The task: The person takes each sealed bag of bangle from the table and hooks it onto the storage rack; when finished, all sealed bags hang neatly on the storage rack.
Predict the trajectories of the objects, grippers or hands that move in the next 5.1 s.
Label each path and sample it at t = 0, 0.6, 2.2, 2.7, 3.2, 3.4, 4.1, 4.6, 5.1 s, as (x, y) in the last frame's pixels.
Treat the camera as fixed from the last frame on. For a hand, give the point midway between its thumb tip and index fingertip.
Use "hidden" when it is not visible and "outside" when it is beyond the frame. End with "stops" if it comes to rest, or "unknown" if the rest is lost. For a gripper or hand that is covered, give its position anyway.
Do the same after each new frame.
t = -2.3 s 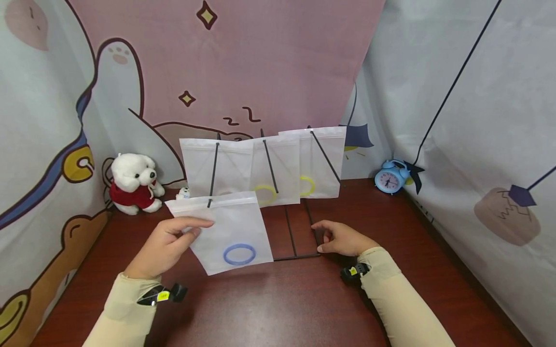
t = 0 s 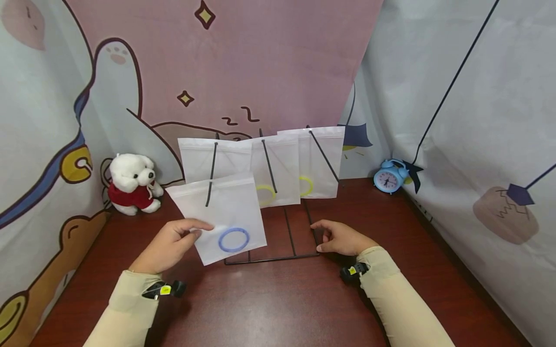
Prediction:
sealed bag with blue bangle: (219, 218) (218, 214) (216, 208) (215, 202) (217, 205) (218, 205) (217, 202) (215, 191) (214, 183)
left hand: (213, 232) (215, 233) (212, 230) (210, 224) (215, 234) (215, 235) (213, 231) (206, 224) (206, 220)

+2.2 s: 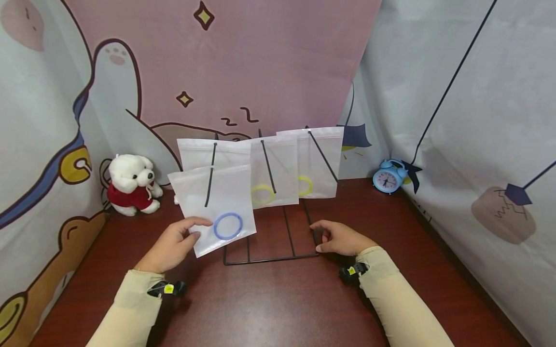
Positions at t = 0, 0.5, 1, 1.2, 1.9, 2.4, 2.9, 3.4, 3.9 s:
sealed bag with blue bangle: (215, 208) (214, 202) (216, 205) (217, 205) (216, 202) (215, 192) (213, 183) stops
left hand: (211, 230) (209, 224) (214, 235) (214, 236) (212, 232) (206, 224) (205, 220) (200, 219) (197, 219)

